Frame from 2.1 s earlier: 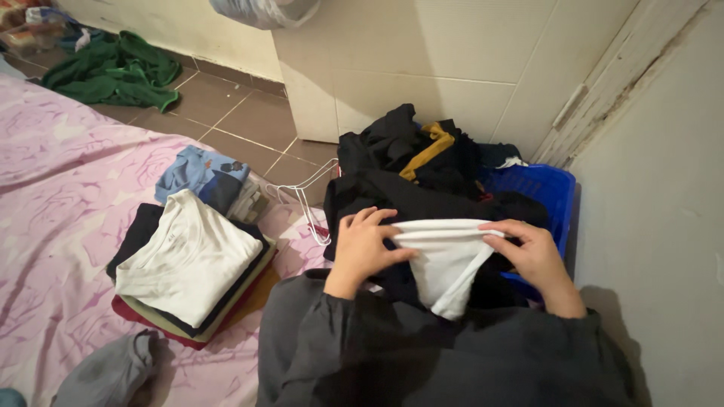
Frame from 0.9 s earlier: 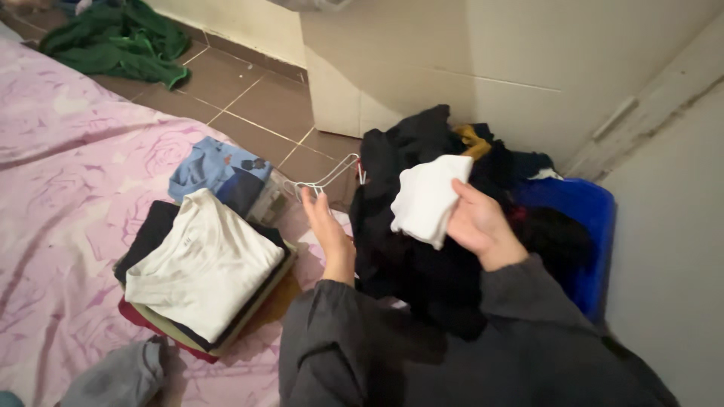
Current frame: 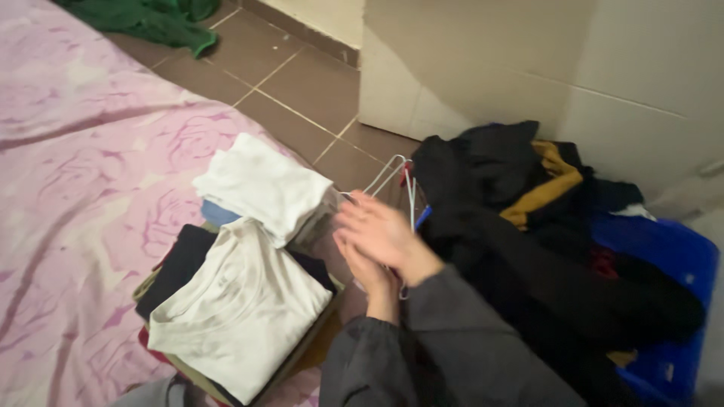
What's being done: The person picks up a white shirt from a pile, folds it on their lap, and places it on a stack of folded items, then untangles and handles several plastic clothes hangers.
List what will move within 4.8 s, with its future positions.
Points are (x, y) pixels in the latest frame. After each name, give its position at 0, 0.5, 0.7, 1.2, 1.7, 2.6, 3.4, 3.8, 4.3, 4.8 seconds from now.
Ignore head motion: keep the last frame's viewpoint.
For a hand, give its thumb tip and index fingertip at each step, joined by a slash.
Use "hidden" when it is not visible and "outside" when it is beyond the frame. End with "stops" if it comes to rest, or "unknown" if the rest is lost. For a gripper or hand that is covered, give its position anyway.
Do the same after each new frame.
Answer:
black garment: (543, 283) (511, 304) (524, 329) (556, 376) (612, 373) (653, 223) stops
black and mustard garment: (545, 189) (545, 189) (545, 189) (545, 189) (545, 189) (522, 255) (559, 280) (548, 275) (549, 266) (523, 254)
left hand: (354, 237)/(344, 224) (468, 263)/(444, 229) (490, 316)/(485, 286) (512, 400)/(513, 376) (542, 378)/(547, 359) (504, 348)/(482, 318) (543, 371)/(531, 370) (512, 340)/(509, 321) (544, 335)/(529, 295) (539, 362)/(531, 295)
right hand: (370, 203)/(356, 196) (519, 326)/(532, 317) (540, 371)/(544, 352) (614, 349)/(657, 317) (582, 403)/(590, 367) (614, 358)/(623, 325) (592, 394)/(585, 356) outside (656, 356)/(654, 327) (631, 348)/(623, 347)

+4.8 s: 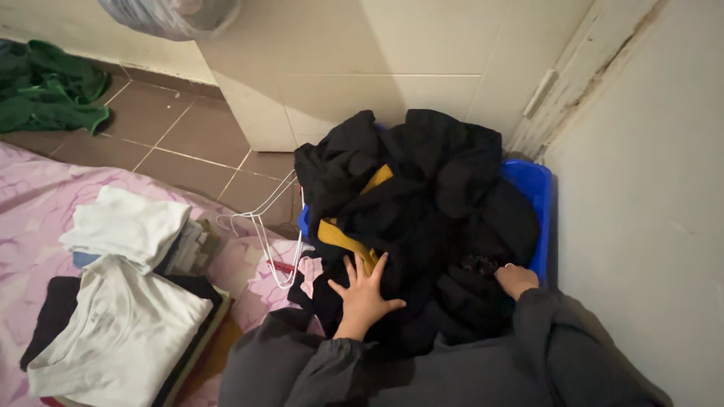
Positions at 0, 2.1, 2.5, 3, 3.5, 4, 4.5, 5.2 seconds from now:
black and mustard garment: (364, 220) (388, 240) (391, 238) (384, 204) (348, 217) stops
brown patterned cloth: hidden hidden hidden (435, 223) (396, 207) (401, 217) (414, 227) (402, 214)
dark blue cloth: hidden hidden hidden hidden hidden (489, 263) (486, 249) (482, 222)
left hand: (403, 308)/(383, 253) (360, 286)/(360, 270) (454, 297)/(458, 263) (392, 206)/(395, 197) (339, 209)/(332, 198) (347, 216)/(341, 202) (369, 234)/(364, 215) (370, 225)/(362, 206)
right hand: (503, 276)/(501, 278) (476, 209)/(472, 188) (491, 260)/(518, 223) (512, 255)/(537, 222) (526, 232)/(526, 215) (500, 244)/(494, 219) (472, 267)/(462, 258) (470, 233)/(472, 214)

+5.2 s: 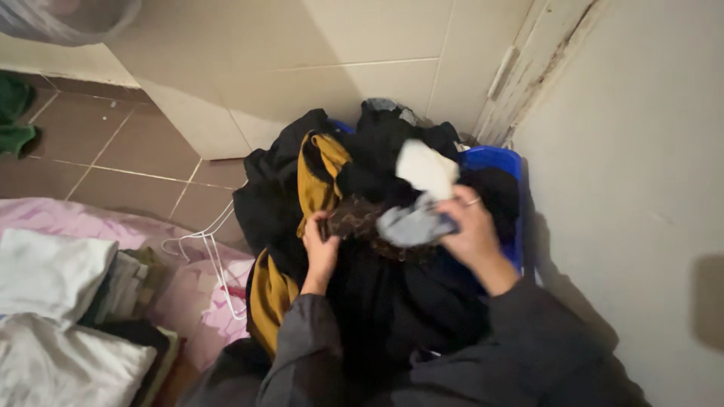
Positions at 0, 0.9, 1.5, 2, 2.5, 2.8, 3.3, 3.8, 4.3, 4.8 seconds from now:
white sleeveless undershirt: (428, 170) (346, 236) (365, 332) (361, 339) outside outside (394, 301) (398, 329) (376, 292) (354, 338)
light gray garment: (409, 225) (334, 330) outside stops
dark blue cloth: (446, 223) (375, 275) hidden hidden hidden hidden hidden hidden hidden hidden
left hand: (332, 234)/(321, 215) (333, 235)/(319, 223) (333, 303)/(342, 287) (330, 286)/(344, 277) (390, 373)/(391, 353) (383, 393)/(361, 359) (271, 311)/(269, 303) (236, 307)/(222, 290) (218, 295)/(231, 272) (296, 335)/(293, 326)
right hand: (435, 235)/(435, 214) (388, 254)/(383, 227) (394, 224)/(392, 204) (344, 320)/(345, 312) (398, 364)/(369, 299) (389, 363)/(372, 344) (550, 240)/(534, 236) (629, 250)/(621, 240) (618, 233)/(613, 213) (428, 349)/(422, 336)

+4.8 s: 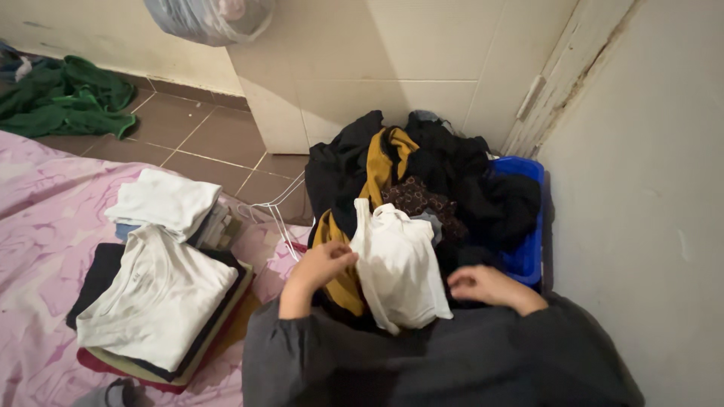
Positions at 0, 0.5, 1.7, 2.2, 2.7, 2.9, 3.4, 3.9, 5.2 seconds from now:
white sleeveless undershirt: (398, 269) (397, 263) (397, 266) (398, 269) (401, 270) (399, 269) (398, 265) (421, 258) (413, 215)
left hand: (355, 259)/(350, 257) (368, 250)/(355, 242) (390, 230)/(385, 217) (398, 238)/(399, 244) (405, 252)/(404, 255) (405, 254)/(397, 253) (351, 254)/(348, 249) (358, 269)/(354, 260) (350, 216)/(347, 201)
right hand: (454, 291)/(449, 284) (379, 203)/(376, 200) (400, 213)/(398, 209) (411, 244)/(413, 242) (408, 213)/(408, 212) (417, 196)/(418, 186) (425, 247)/(422, 238) (482, 224)/(479, 226) (483, 219)/(480, 201)

